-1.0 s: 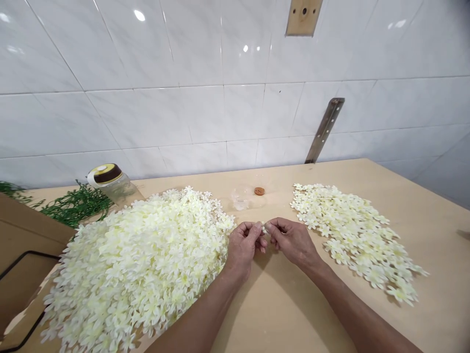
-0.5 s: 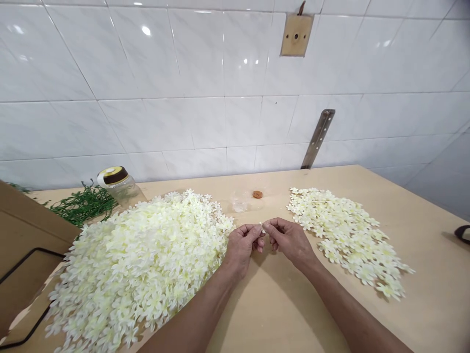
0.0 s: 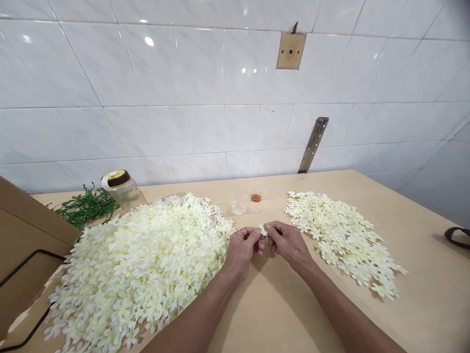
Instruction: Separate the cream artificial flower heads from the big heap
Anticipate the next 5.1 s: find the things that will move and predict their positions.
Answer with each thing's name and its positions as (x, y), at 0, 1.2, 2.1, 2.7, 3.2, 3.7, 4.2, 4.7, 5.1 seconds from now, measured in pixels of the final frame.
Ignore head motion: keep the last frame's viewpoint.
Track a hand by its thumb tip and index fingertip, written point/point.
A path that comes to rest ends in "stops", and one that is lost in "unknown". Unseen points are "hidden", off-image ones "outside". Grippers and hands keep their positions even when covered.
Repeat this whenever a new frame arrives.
right hand: (265, 226)/(267, 238) (196, 215)/(202, 213) (229, 207)/(231, 205) (265, 230)/(273, 239) (263, 224)/(269, 242) (263, 235)/(263, 228) (264, 231)/(262, 234) stops

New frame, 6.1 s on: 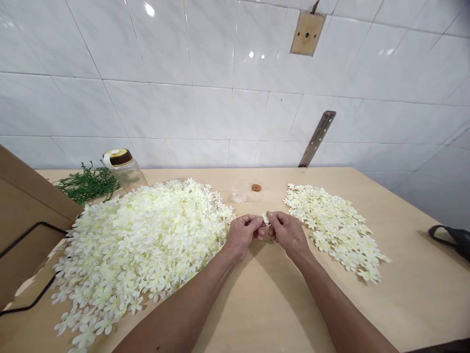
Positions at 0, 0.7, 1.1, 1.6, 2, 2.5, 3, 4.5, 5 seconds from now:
cream artificial flower head: hidden hidden hidden hidden hidden (275, 213) (257, 187) hidden (272, 218)
right hand: (267, 212)/(268, 226) (264, 215)/(263, 221) (265, 215)/(265, 223) (267, 215)/(265, 223) (269, 215)/(268, 224) (278, 209)/(276, 217) (259, 196)/(257, 193) (264, 212)/(267, 228) (273, 211)/(272, 222)

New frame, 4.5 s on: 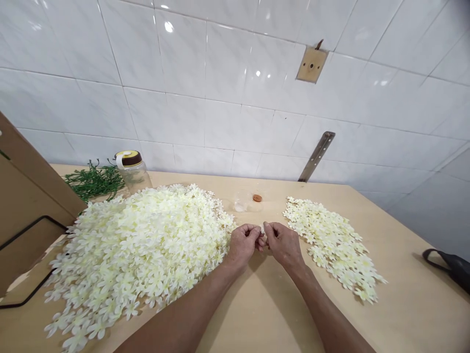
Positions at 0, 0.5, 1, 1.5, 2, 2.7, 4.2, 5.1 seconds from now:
cream artificial flower head: hidden (273, 230) (276, 224) hidden hidden hidden (279, 222) (268, 222)
right hand: (265, 223)/(268, 239) (274, 223)/(272, 233) (280, 221)/(277, 230) (265, 220)/(264, 218) (265, 225)/(263, 232) (264, 223)/(267, 238) (281, 218)/(279, 221) (266, 220)/(271, 219)

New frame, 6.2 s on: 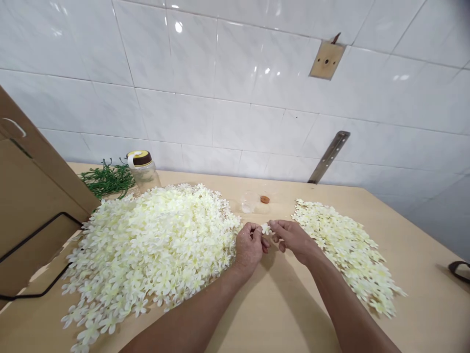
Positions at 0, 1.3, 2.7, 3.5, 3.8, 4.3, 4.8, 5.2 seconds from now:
right hand: (267, 223)/(270, 233) (272, 222)/(273, 237) (270, 217)/(270, 225) (271, 223)/(274, 239) (272, 221)/(272, 238) (269, 228)/(271, 241) (275, 225)/(279, 237) (279, 220)/(282, 237)

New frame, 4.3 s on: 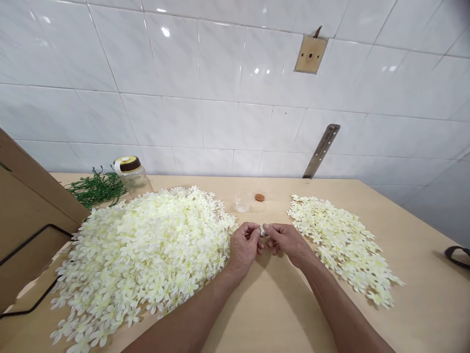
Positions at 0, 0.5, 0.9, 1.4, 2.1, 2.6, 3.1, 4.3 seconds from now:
cream artificial flower head: hidden hidden (273, 231) hidden hidden (271, 225) (256, 210) (266, 227)
right hand: (262, 227)/(266, 239) (268, 224)/(273, 235) (271, 218)/(276, 235) (266, 225)/(272, 240) (264, 235)/(267, 242) (273, 223)/(274, 233) (255, 211)/(258, 214) (264, 221)/(271, 234)

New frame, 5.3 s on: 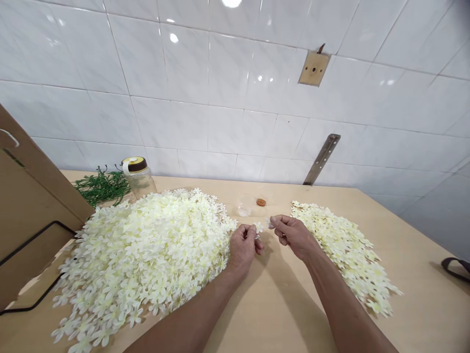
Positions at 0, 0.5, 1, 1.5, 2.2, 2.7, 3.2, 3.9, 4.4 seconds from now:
cream artificial flower head: (271, 224) hidden hidden hidden (272, 227) hidden hidden (265, 216) (264, 221)
right hand: (271, 218)/(272, 227) (234, 204)/(247, 219) (254, 207)/(262, 220) (259, 229)/(265, 237) (269, 216)/(276, 233) (261, 215)/(273, 233) (263, 217)/(274, 235) (269, 213)/(268, 225) (266, 216)/(266, 227)

